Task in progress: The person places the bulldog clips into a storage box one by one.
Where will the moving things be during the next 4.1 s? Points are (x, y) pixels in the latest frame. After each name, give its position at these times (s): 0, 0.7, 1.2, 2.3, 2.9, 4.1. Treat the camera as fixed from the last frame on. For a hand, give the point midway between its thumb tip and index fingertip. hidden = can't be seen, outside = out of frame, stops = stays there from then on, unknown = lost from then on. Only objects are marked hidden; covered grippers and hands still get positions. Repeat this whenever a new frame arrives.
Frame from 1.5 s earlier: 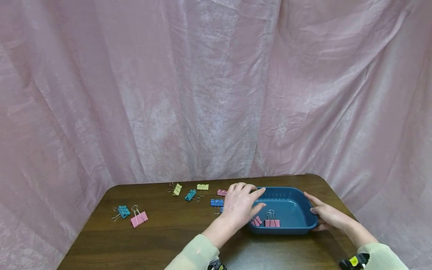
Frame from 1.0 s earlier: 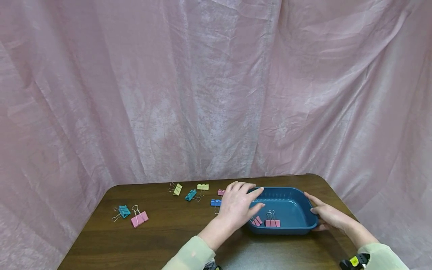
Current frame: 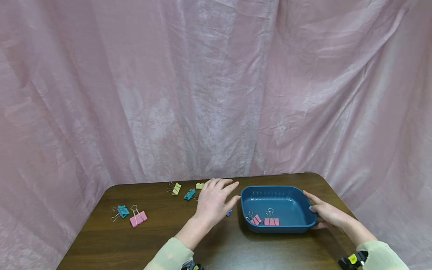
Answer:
left hand: (237, 189) (215, 187) (198, 187) (162, 192) (149, 195) (127, 200)

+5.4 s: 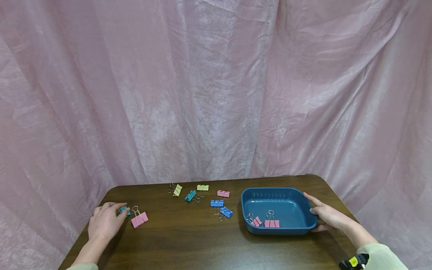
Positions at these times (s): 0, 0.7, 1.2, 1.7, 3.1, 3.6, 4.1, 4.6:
large pink bulldog clip: (139, 219) (139, 219) (141, 220) (142, 222) (145, 218) (145, 214) (148, 209) (152, 205)
left hand: (127, 205) (130, 209) (134, 210) (135, 211) (139, 209) (138, 205) (141, 201) (145, 198)

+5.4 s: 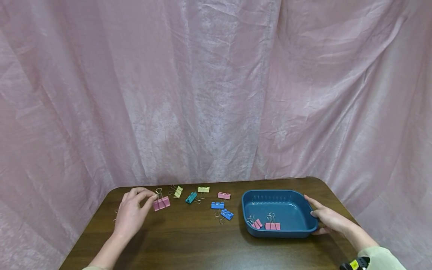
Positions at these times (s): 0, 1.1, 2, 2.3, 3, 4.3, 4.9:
large pink bulldog clip: (161, 202) (174, 199) (186, 197) (189, 196) (200, 195) (224, 195) (237, 196)
left hand: (155, 196) (167, 193) (179, 190) (182, 190) (194, 188) (219, 188) (231, 188)

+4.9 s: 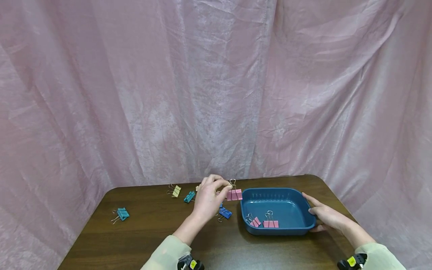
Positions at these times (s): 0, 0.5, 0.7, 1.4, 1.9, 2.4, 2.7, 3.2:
large pink bulldog clip: (234, 194) (242, 194) (246, 196) (255, 198) (258, 199) (259, 206) stops
left hand: (229, 186) (238, 187) (242, 188) (252, 190) (255, 190) (258, 190) (255, 188) (249, 184)

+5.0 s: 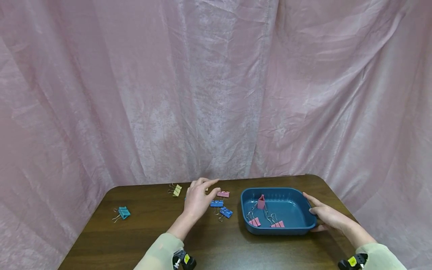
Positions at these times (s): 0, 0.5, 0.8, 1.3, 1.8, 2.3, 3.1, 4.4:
left hand: (217, 184) (212, 187) (211, 192) (211, 196) (213, 199) (215, 203) (218, 209) (220, 211)

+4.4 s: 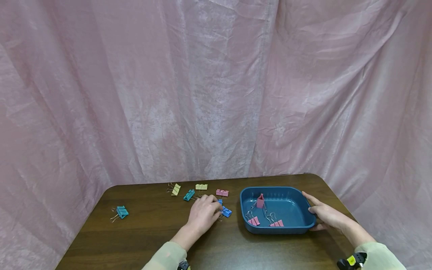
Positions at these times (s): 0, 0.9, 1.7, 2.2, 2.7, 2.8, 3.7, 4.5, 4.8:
blue bulldog clip: (226, 212) (225, 213) (224, 216) (224, 216) (224, 213) (224, 212) (223, 203) (226, 192) (232, 191)
left hand: (219, 210) (220, 212) (221, 211) (221, 209) (220, 206) (220, 206) (218, 196) (221, 186) (227, 185)

